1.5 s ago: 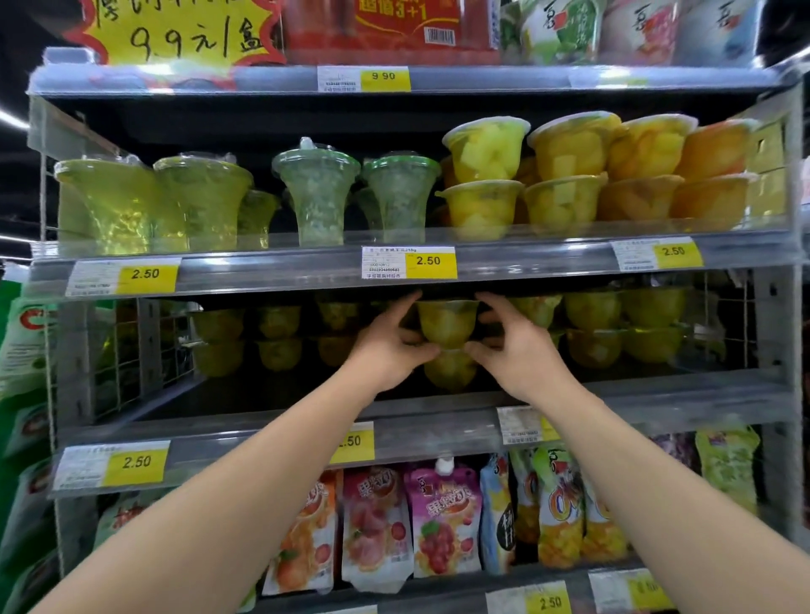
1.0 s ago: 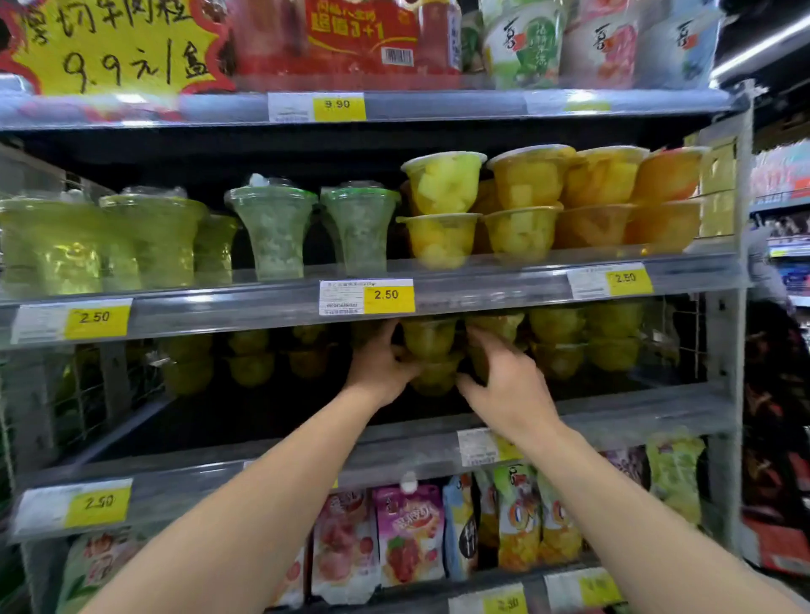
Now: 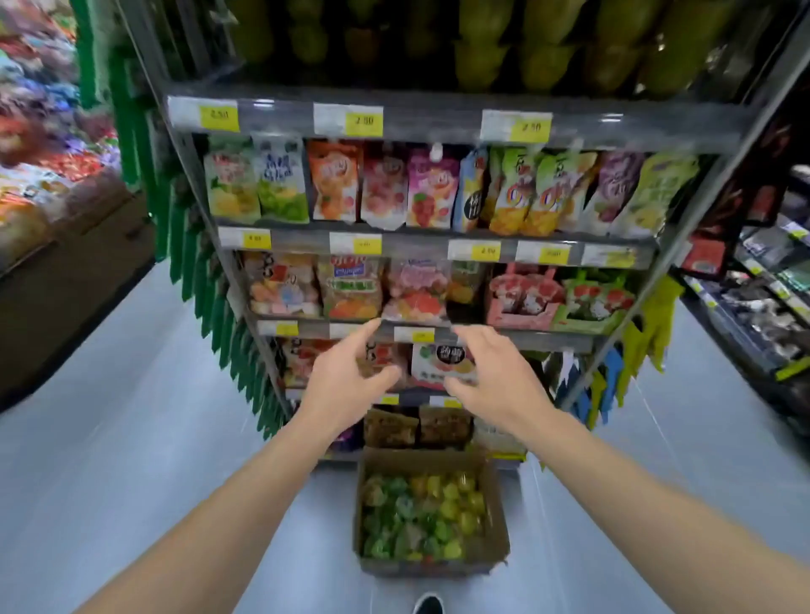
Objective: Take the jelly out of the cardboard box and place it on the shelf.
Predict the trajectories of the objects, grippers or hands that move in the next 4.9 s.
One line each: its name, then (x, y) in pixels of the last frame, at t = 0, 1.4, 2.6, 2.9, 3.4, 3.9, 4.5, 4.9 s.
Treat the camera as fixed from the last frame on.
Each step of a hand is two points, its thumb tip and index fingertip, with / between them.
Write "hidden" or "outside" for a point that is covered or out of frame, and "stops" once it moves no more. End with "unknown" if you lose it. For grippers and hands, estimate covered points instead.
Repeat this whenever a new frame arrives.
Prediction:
yellow fruit jelly cup: hidden (445, 529) (424, 518) (422, 518) (407, 531) (409, 525) (411, 468) (407, 436)
yellow fruit jelly cup: hidden (414, 535) hidden hidden (449, 546) (456, 537) (462, 466) (492, 439)
left hand: (399, 361)/(379, 311) (401, 544)/(392, 523) (430, 535)/(414, 499) (429, 531)/(416, 498) (416, 547)/(402, 514) (418, 540)/(402, 509) (422, 494)/(405, 451) (425, 470)/(398, 402)
right hand: (443, 370)/(451, 320) (431, 553)/(435, 536) (431, 510)/(428, 509) (433, 516)/(432, 513) (448, 565)/(460, 543) (453, 553)/(458, 540) (457, 486)/(468, 463) (484, 456)/(503, 410)

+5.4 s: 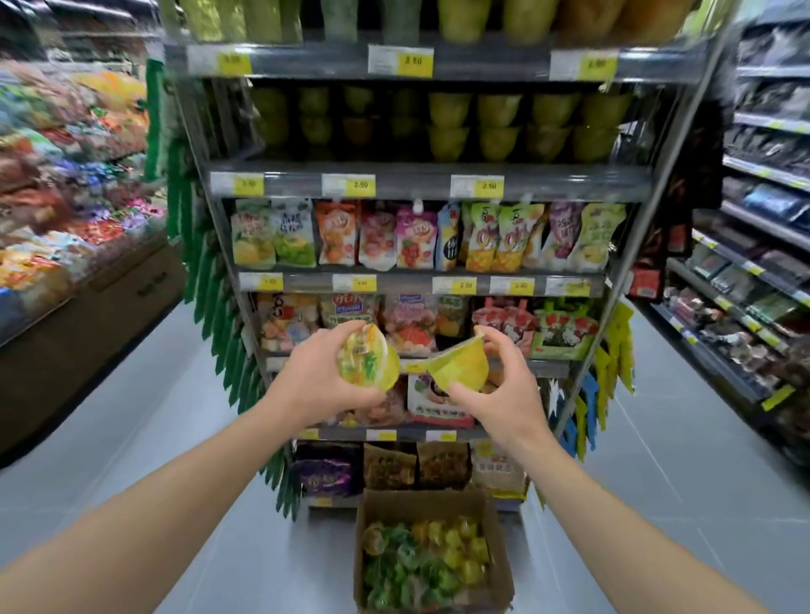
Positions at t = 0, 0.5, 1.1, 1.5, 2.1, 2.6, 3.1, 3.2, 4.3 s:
yellow fruit jelly cup: (368, 360) (355, 223) (363, 132) (329, 122) (321, 137) (361, 109) (359, 108) (361, 108) (397, 105)
yellow fruit jelly cup: (458, 365) (445, 238) (431, 132) (385, 134) (375, 143) (366, 149) (361, 145) (363, 146) (397, 136)
left hand: (386, 393)/(366, 318) (378, 256)/(360, 181) (375, 160)/(357, 98) (344, 135)/(326, 108) (329, 150)/(314, 119) (369, 115)/(351, 90) (351, 127)/(339, 84) (352, 133)/(341, 86) (383, 135)/(358, 102)
right hand: (446, 380)/(474, 326) (435, 264)/(467, 207) (424, 153)/(451, 107) (382, 148)/(402, 114) (373, 147)/(395, 116) (371, 145)/(395, 104) (369, 126)/(383, 86) (369, 125)/(381, 86) (423, 154)/(436, 126)

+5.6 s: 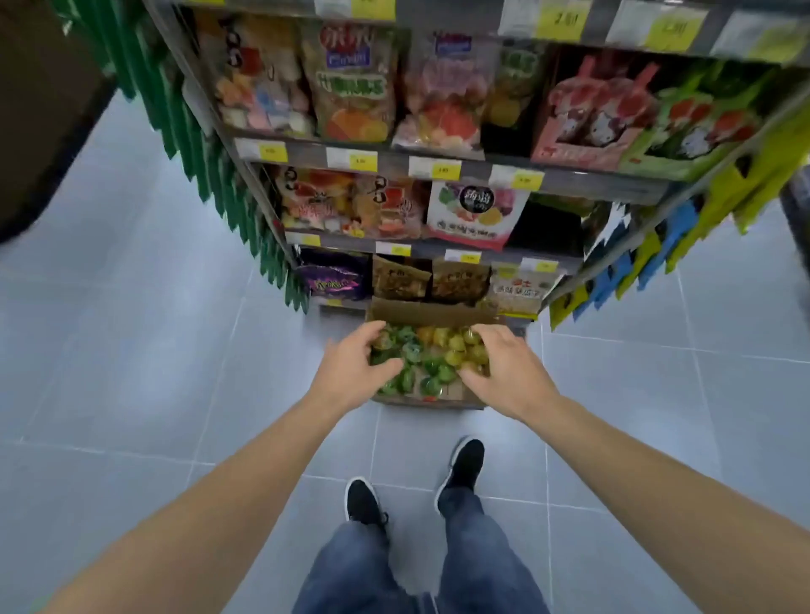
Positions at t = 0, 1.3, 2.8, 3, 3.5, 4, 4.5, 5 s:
yellow fruit jelly cup: hidden (455, 340) (423, 358) (418, 358) (423, 353) (416, 325) (384, 320) (247, 91)
yellow fruit jelly cup: hidden (453, 354) (452, 355) (452, 358) (456, 353) (479, 329) (508, 326) (468, 70)
left hand: (400, 362)/(382, 324) (437, 358)/(432, 345) (428, 365)/(414, 349) (423, 364)/(409, 350) (428, 358)/(415, 344) (424, 339)/(407, 310) (412, 339)/(366, 268) (231, 108)/outside
right hand: (461, 368)/(472, 327) (455, 363)/(462, 349) (453, 362)/(459, 350) (448, 357)/(453, 348) (455, 353)/(458, 344) (477, 338)/(479, 322) (503, 336)/(506, 301) (453, 115)/(470, 21)

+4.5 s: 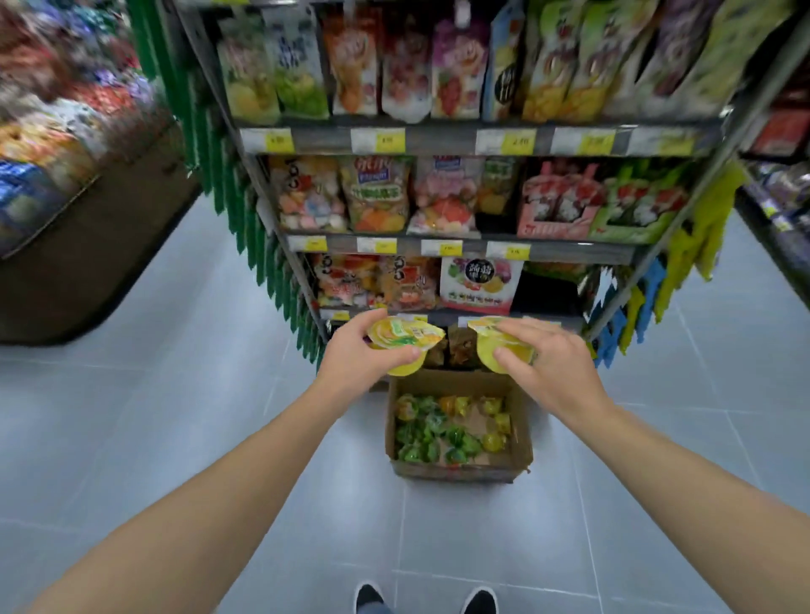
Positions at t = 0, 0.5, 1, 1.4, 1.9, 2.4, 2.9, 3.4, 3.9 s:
yellow fruit jelly cup: (405, 342) (317, 190) outside outside outside outside outside outside outside
yellow fruit jelly cup: (501, 344) (442, 173) outside outside outside outside outside outside outside
left hand: (425, 347)/(390, 307) (320, 199)/(300, 140) outside outside outside outside outside outside outside
right hand: (498, 351)/(498, 326) (436, 194)/(440, 151) outside outside outside outside outside outside outside

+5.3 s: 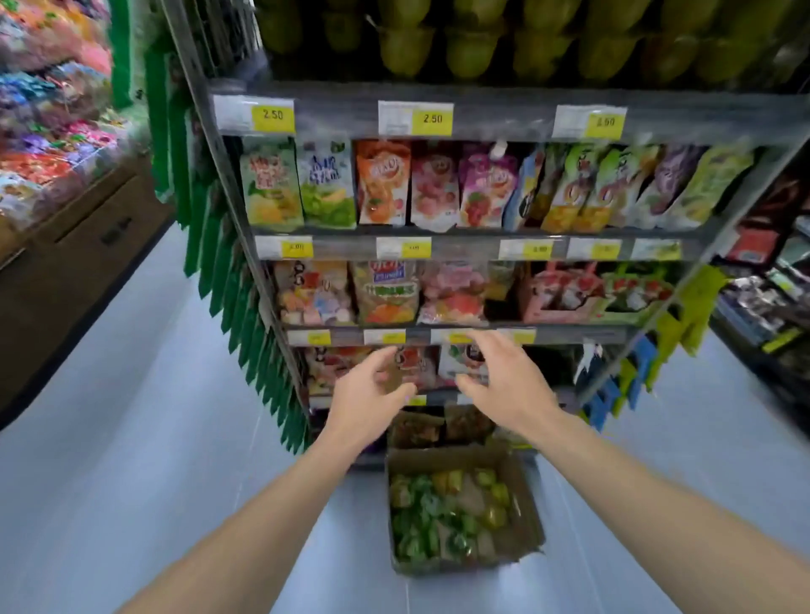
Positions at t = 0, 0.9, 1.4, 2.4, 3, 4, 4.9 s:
yellow fruit jelly cup: (495, 516) (495, 516) (495, 516) (494, 518) (475, 506) (445, 510) (469, 479)
yellow fruit jelly cup: (500, 494) (500, 494) (500, 494) (500, 494) (500, 494) (491, 498) (543, 480)
left hand: (414, 378)/(396, 339) (485, 499)/(465, 480) (467, 518)/(454, 503) (465, 521)/(454, 504) (479, 519)/(468, 488) (453, 518)/(435, 494) (492, 504)/(450, 450)
right hand: (455, 368)/(464, 325) (541, 511)/(537, 488) (496, 525)/(497, 508) (494, 527)/(495, 506) (480, 512)/(478, 497) (492, 511)/(489, 491) (535, 477)/(545, 451)

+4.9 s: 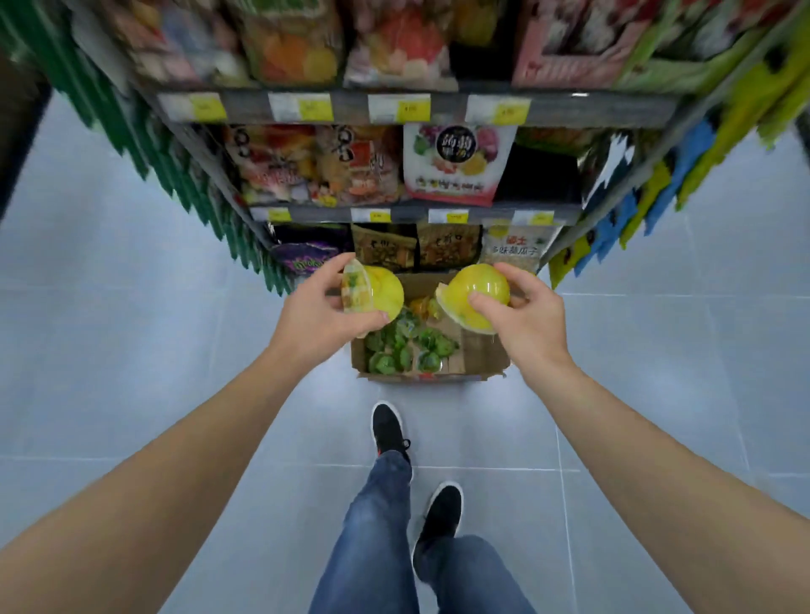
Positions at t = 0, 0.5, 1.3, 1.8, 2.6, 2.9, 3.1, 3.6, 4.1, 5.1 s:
yellow fruit jelly cup: (373, 291) (202, 188) hidden hidden hidden hidden hidden hidden hidden hidden
yellow fruit jelly cup: (475, 297) (499, 158) hidden hidden hidden hidden hidden hidden hidden hidden
left hand: (394, 322)/(357, 256) (248, 266)/(145, 31) unknown
right hand: (466, 294)/(491, 264) (505, 119)/(583, 22) unknown

